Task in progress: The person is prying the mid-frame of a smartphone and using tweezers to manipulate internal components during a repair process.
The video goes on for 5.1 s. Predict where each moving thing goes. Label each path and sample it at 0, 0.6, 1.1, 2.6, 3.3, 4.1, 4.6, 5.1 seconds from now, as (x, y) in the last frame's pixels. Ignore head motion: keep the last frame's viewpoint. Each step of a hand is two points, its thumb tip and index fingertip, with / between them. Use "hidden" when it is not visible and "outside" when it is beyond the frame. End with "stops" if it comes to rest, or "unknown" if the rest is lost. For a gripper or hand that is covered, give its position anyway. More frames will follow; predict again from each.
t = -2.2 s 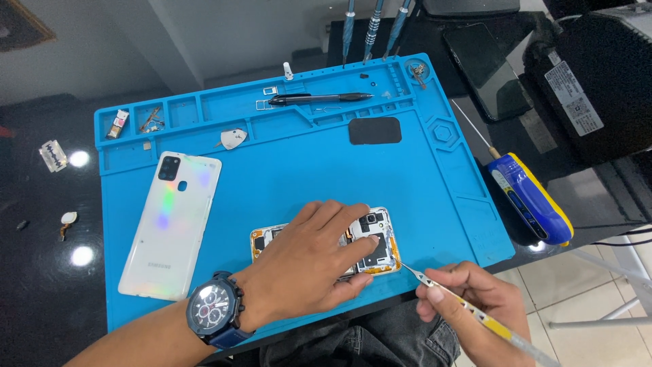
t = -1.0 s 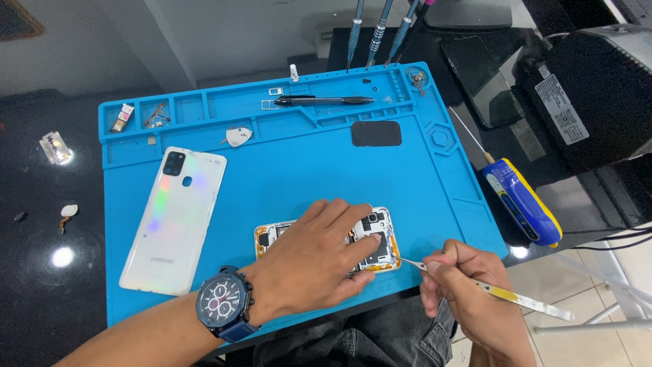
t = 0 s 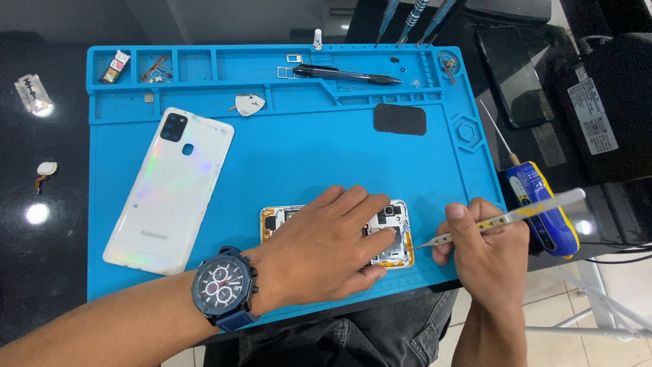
metal tweezers with yellow grip: (494, 222) (428, 174) (478, 206) (476, 324) (467, 333) (455, 335) (430, 337) (428, 330)
left hand: (380, 274)/(379, 239) (382, 273)/(375, 239) (380, 275)/(386, 233) (384, 277)/(385, 237) (392, 274)/(405, 248) stops
right hand: (449, 201)/(446, 243) (385, 194)/(428, 219) (425, 213)/(442, 237) (456, 308)/(455, 309) (449, 320)/(452, 318) (442, 313)/(451, 333) (415, 322)/(424, 329) (417, 314)/(425, 321)

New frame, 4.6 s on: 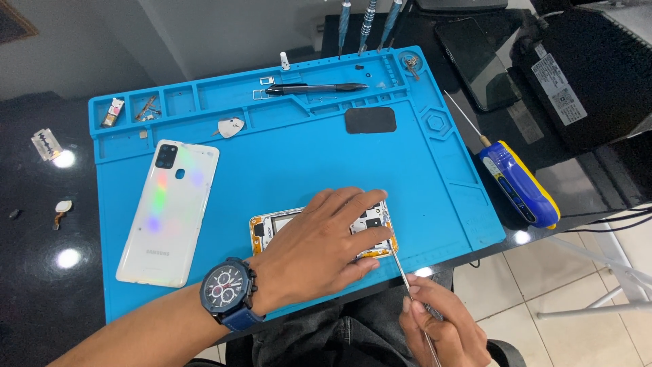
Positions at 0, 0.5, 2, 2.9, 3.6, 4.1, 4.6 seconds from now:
metal tweezers with yellow grip: (419, 316) (419, 311) (414, 307) (442, 311) (441, 307) (440, 308) (415, 303)
left hand: (374, 266)/(385, 237) (377, 264)/(387, 235) (377, 262)/(389, 240) (387, 233)/(390, 232) (380, 231)/(386, 229) (374, 228)/(391, 228) (378, 233)/(388, 232)
right hand: (404, 304)/(411, 308) (408, 297)/(416, 302) (402, 302)/(400, 292) (433, 309)/(432, 307) (428, 293)/(424, 295) (422, 292)/(421, 294) (398, 307)/(405, 298)

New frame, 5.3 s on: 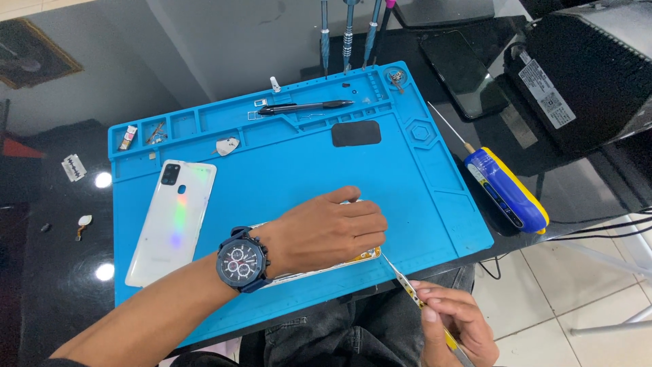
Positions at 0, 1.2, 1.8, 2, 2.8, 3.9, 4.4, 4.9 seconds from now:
metal tweezers with yellow grip: (425, 310) (381, 206) (430, 199) (457, 235) (413, 306) (412, 299) (448, 287) (458, 264)
left hand: (365, 236)/(369, 239) (363, 261)/(376, 235) stops
right hand: (424, 304)/(428, 301) (368, 209)/(377, 222) (410, 188)/(401, 189) (433, 213)/(426, 213) (422, 296)/(423, 291) (399, 312)/(403, 305) (418, 284)/(444, 273) (424, 259)/(441, 252)

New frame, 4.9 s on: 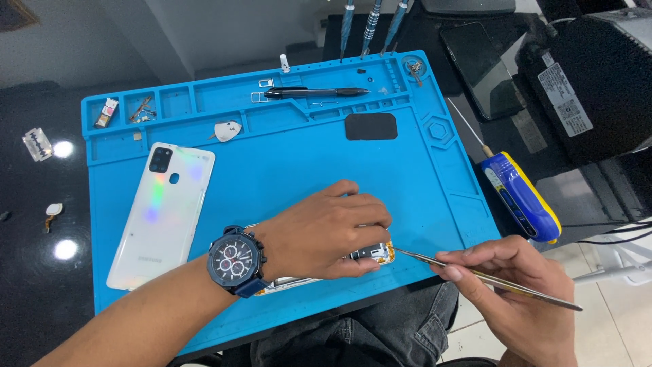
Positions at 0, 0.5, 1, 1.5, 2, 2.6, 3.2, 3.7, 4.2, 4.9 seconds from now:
metal tweezers with yellow grip: (483, 278) (468, 243) (474, 237) (429, 316) (412, 308) (402, 303) (429, 314) (451, 319) (467, 303) (424, 315)
left hand: (375, 266)/(380, 245) (376, 269)/(383, 245) (375, 266)/(380, 245) (377, 267)/(381, 246) (376, 267)/(382, 246) (378, 267)/(386, 247) (384, 255)/(381, 256) (384, 240)/(374, 243) stops
right hand: (446, 271)/(465, 264) (424, 244)/(440, 242) (441, 229)/(453, 229) (407, 306)/(419, 311) (403, 334)/(399, 312) (392, 319)/(389, 315) (412, 308)/(428, 322) (433, 298)/(449, 307) (427, 277)/(442, 284) (410, 292)/(412, 307)

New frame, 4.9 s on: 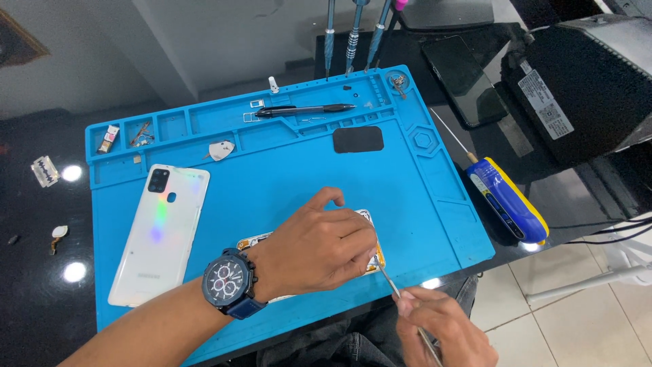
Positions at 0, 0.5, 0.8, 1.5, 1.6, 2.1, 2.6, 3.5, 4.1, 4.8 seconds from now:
metal tweezers with yellow grip: (414, 320) (406, 324) (419, 322) (420, 330) (417, 331) (411, 320) (430, 316) (468, 282) (471, 273) (470, 286)
opened smartphone with exposed internals: (312, 256) (310, 258) (310, 257) (311, 259) (312, 259) (316, 261) (312, 242) (322, 252) (316, 256) (319, 259)
left hand: (374, 249)/(358, 253) (374, 248)/(357, 254) (371, 249)/(358, 251) (365, 250)/(362, 251) (366, 251)/(363, 252) (358, 252)/(371, 248) (345, 261)/(360, 242) (339, 236)/(335, 230) (335, 219)/(329, 216) (360, 275)/(361, 231)
right hand: (400, 298)/(401, 313) (398, 313)/(405, 321) (413, 302)/(426, 315) (399, 310)/(403, 324) (396, 312)/(397, 320) (395, 310)/(397, 310) (407, 302)/(422, 301) (438, 279)/(446, 273) (439, 257)/(427, 261) (433, 270)/(423, 272)

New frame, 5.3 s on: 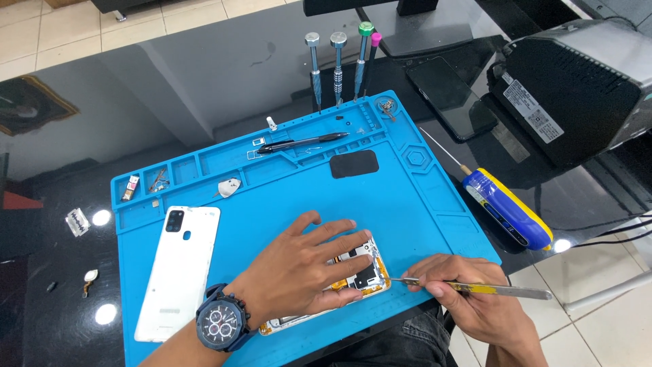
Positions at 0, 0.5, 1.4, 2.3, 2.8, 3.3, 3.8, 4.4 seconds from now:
metal tweezers with yellow grip: (467, 287) (445, 329) (485, 307) (352, 57) (360, 59) (355, 61) (340, 70) (340, 70)
left hand: (361, 296)/(367, 262) (361, 296)/(368, 261) (195, 211)/(205, 210) (267, 240)/(263, 229) (277, 248)/(273, 235) (277, 249)/(273, 236) (279, 257)/(273, 239) (257, 239)/(247, 223)
right hand: (428, 283)/(417, 287) (410, 318)/(406, 312) (456, 291)/(469, 284) (345, 84)/(358, 67) (349, 83)/(361, 65) (345, 87)/(361, 73) (362, 90)/(371, 85) (314, 146)/(310, 129)

